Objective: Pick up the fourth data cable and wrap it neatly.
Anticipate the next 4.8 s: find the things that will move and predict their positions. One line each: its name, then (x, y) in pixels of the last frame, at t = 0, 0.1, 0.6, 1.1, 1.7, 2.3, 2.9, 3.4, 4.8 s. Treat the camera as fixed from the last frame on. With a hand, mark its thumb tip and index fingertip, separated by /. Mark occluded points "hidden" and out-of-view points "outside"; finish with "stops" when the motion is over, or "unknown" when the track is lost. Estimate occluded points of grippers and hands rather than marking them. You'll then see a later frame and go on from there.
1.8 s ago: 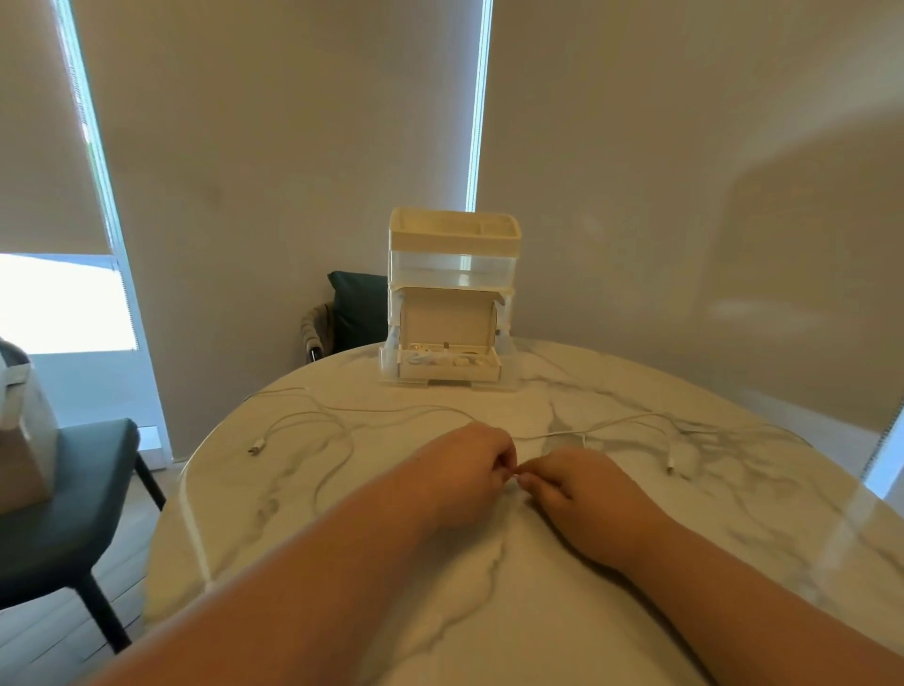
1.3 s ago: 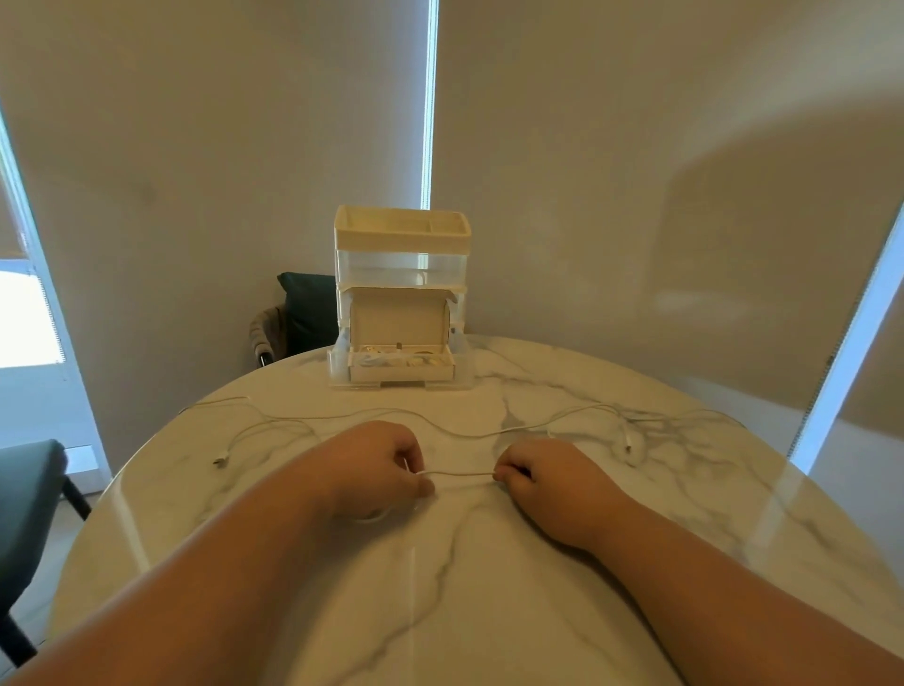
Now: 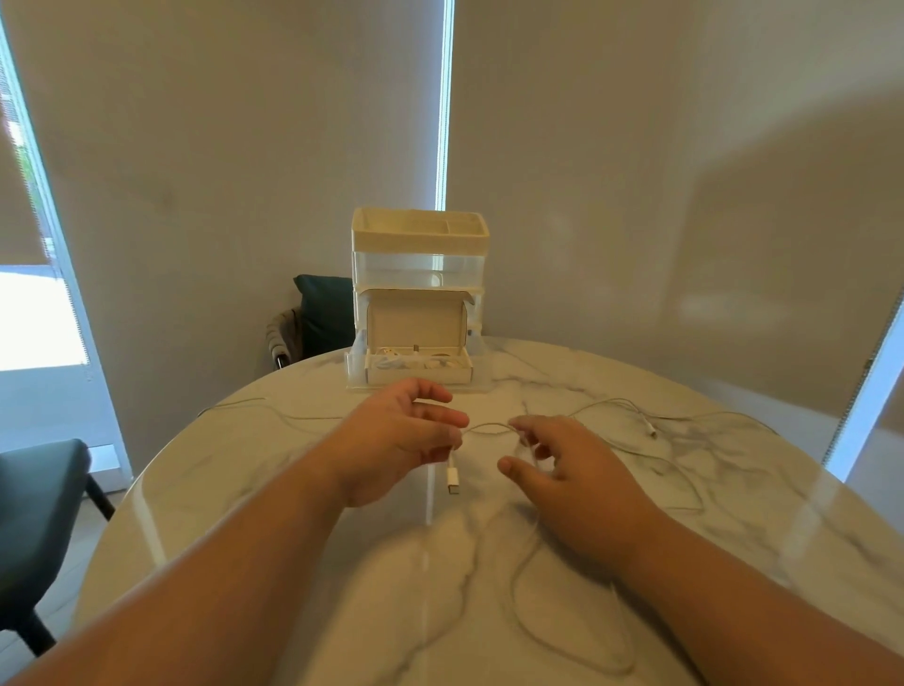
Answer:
white data cable: (534, 545) (539, 539) (531, 542) (538, 538) (562, 533) (540, 472) (476, 411) (468, 421) (516, 403)
left hand: (456, 439)/(453, 400) (464, 435)/(462, 399) (467, 421)/(466, 390) (479, 432)/(496, 424) (491, 438)/(519, 460) (494, 432)/(513, 420) (468, 388)/(490, 371) (463, 387)/(490, 371) (492, 424)/(506, 449)
right hand: (499, 458)/(506, 407) (504, 443)/(517, 381) (471, 475)/(483, 415) (496, 455)/(498, 420) (527, 433)/(506, 438) (538, 420)/(553, 400) (483, 462)/(490, 464) (476, 482)/(490, 484) (551, 412)/(532, 408)

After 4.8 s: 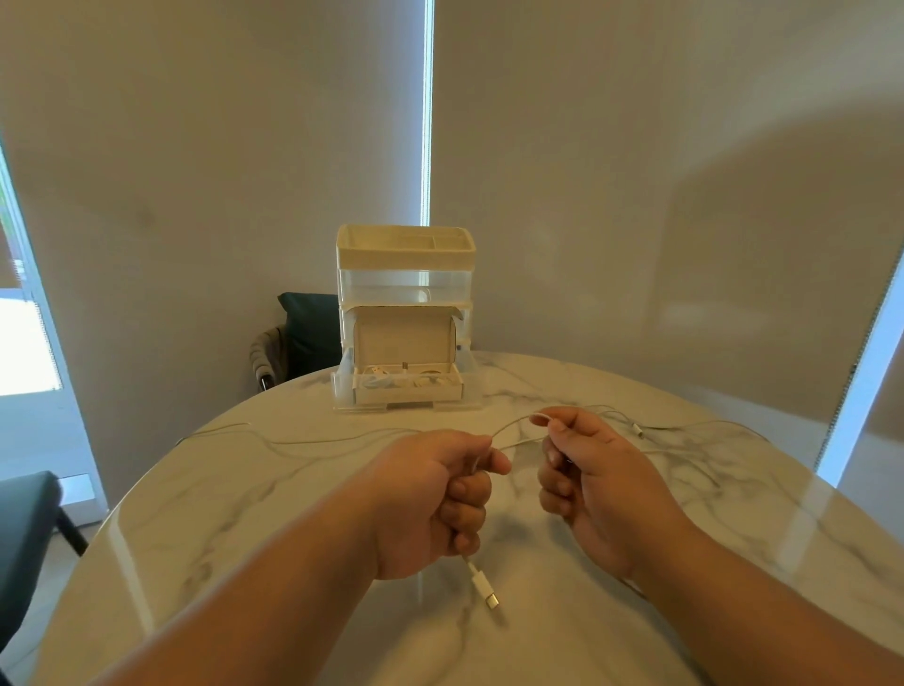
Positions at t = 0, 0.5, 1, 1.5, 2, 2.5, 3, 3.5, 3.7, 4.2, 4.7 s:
white data cable: (511, 423) (512, 431) (492, 427) (459, 424) (445, 481) (446, 473) (469, 493) (473, 514) (494, 496) stops
left hand: (488, 446)/(503, 472) (483, 437)/(482, 464) (443, 398)/(434, 425) (407, 379)/(395, 415) (384, 386)/(388, 389) (429, 409)/(447, 397) (470, 459)/(493, 451) (485, 496)/(499, 513) (509, 520)/(514, 525) (487, 523)/(507, 526) (482, 518)/(509, 528)
right hand: (547, 431)/(527, 427) (545, 434)/(527, 436) (520, 458)/(513, 460) (492, 479)/(481, 477) (469, 518)/(454, 511) (475, 507)/(470, 509) (488, 498)/(484, 507) (497, 503)/(475, 527) (500, 501)/(487, 518) (509, 495)/(503, 503) (514, 480)/(507, 475)

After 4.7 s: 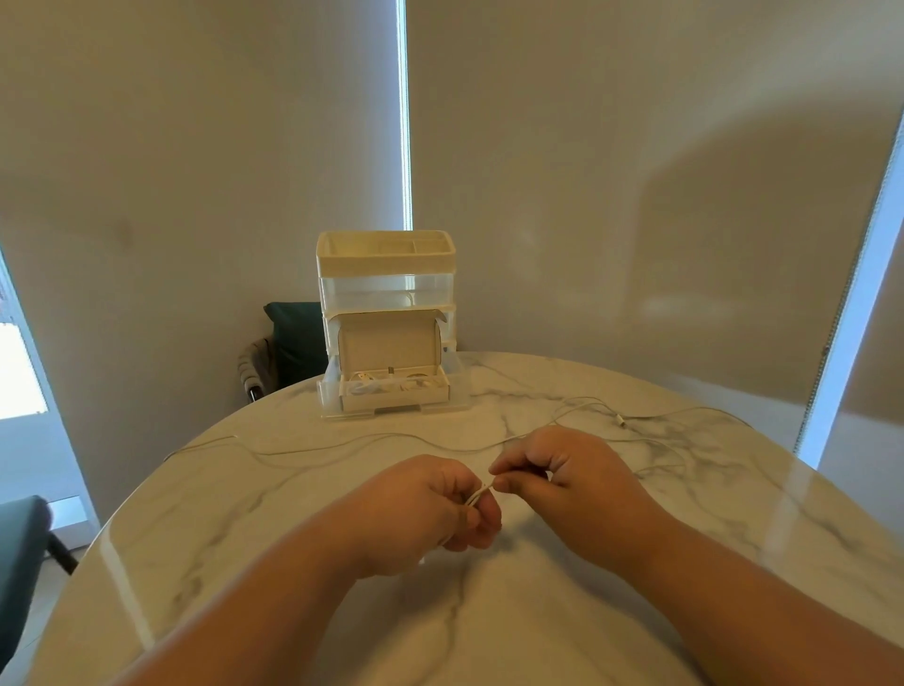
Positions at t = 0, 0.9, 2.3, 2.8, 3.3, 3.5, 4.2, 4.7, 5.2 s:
white data cable: (477, 495) (483, 480) (484, 481) (479, 460) (448, 452) (439, 451) (394, 450) (397, 451) (407, 455)
left hand: (466, 517)/(493, 525) (484, 493)/(492, 509) (486, 499)/(495, 512) (449, 455)/(434, 484) (416, 425)/(394, 442) (398, 420)/(379, 453) (331, 403)/(316, 430) (366, 402)/(387, 389) (396, 409)/(406, 394)
right hand: (495, 478)/(488, 473) (495, 474)/(487, 476) (496, 468)/(483, 482) (499, 458)/(501, 470) (491, 465)/(475, 477) (476, 480)/(448, 473) (450, 526)/(414, 504) (449, 526)/(417, 501) (461, 510)/(441, 497)

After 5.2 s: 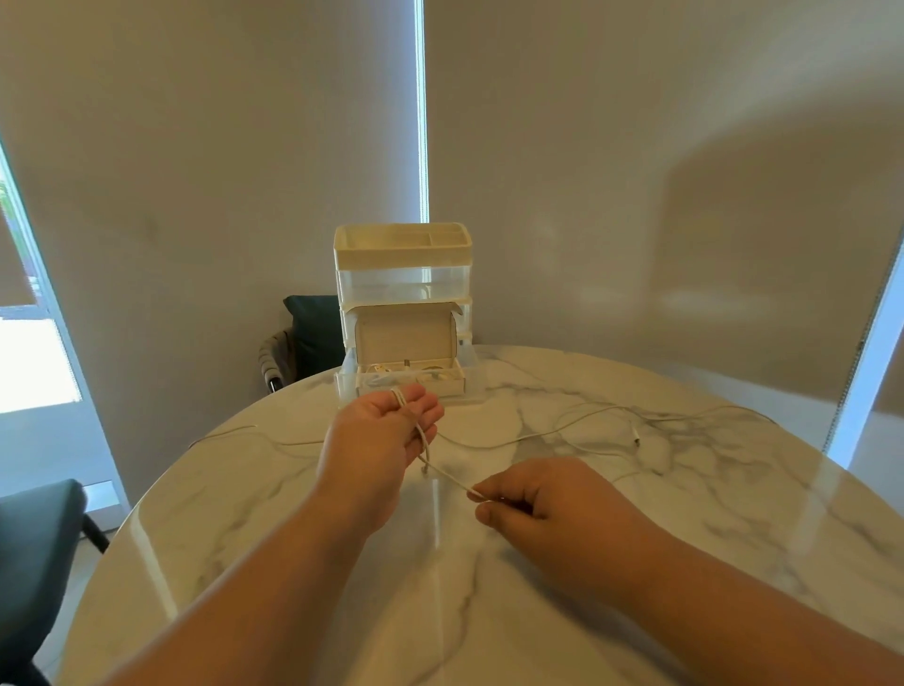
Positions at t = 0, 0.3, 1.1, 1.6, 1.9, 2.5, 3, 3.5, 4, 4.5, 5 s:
white data cable: (424, 446) (424, 446) (482, 498) (497, 498) (499, 495) (504, 469) (486, 474) (488, 469) (492, 467) (473, 451) (437, 459)
left hand: (413, 401)/(423, 386) (406, 407)/(417, 390) (499, 478)/(505, 504) (502, 516)/(524, 520) (496, 518)/(522, 513) (517, 472)/(520, 506) (474, 429)/(449, 471) (465, 429)/(436, 464) (475, 423)/(446, 457) (434, 407)/(420, 431) (416, 414)/(429, 401)
right hand: (477, 501)/(457, 488) (482, 501)/(464, 495) (504, 476)/(485, 493) (511, 473)/(502, 493) (514, 475)/(500, 493) (508, 471)/(499, 480) (510, 464)/(494, 461) (490, 471)/(475, 465) (495, 467)/(494, 477) (482, 486)/(458, 491) (479, 518)/(444, 484)

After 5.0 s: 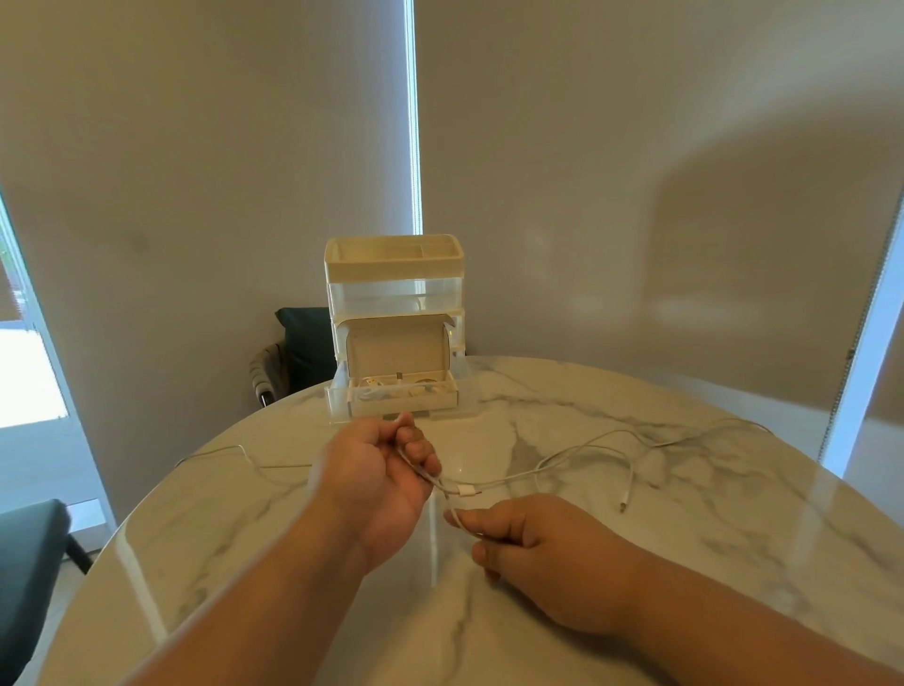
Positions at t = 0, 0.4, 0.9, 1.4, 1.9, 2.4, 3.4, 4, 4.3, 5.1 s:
white data cable: (428, 477) (440, 469) (459, 462) (478, 485) (475, 517) (490, 519) (477, 488) (461, 479) (457, 478) (476, 473)
left hand: (406, 430)/(418, 417) (438, 439)/(446, 421) (461, 475)/(484, 464) (486, 500)/(504, 515) (488, 497)/(504, 529) (480, 547)/(518, 549) (474, 461)/(479, 522) (446, 430)/(432, 485) (435, 434)/(422, 477) (463, 453)/(454, 490)
right hand: (471, 538)/(435, 502) (468, 536)/(457, 531) (484, 509)/(478, 519) (490, 508)/(467, 512) (500, 505)/(487, 530) (506, 495)/(492, 505) (508, 476)/(493, 480) (516, 461)/(511, 501) (494, 464)/(471, 456) (478, 490)/(484, 511)

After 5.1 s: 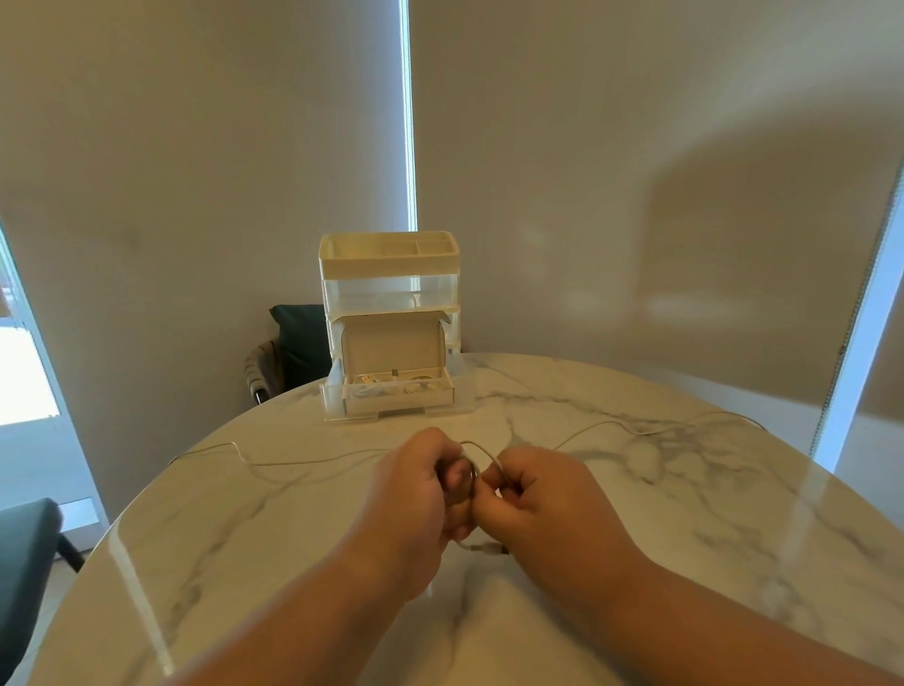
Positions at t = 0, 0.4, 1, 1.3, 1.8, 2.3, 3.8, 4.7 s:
white data cable: (472, 470) (483, 477) (458, 460) (434, 450) (424, 454) (418, 448) (478, 460) (473, 561)
left hand: (459, 450)/(450, 487) (473, 456)/(469, 481) (428, 415)/(426, 445) (394, 406)/(399, 423) (387, 412)/(384, 409) (367, 412)/(368, 417) (473, 473)/(493, 470) (490, 554)/(515, 547)
right hand: (474, 486)/(480, 507) (487, 487)/(495, 516) (483, 479)/(460, 490) (474, 500)/(437, 488) (462, 515)/(430, 512) (468, 504)/(441, 511) (471, 517)/(487, 548) (490, 515)/(478, 513)

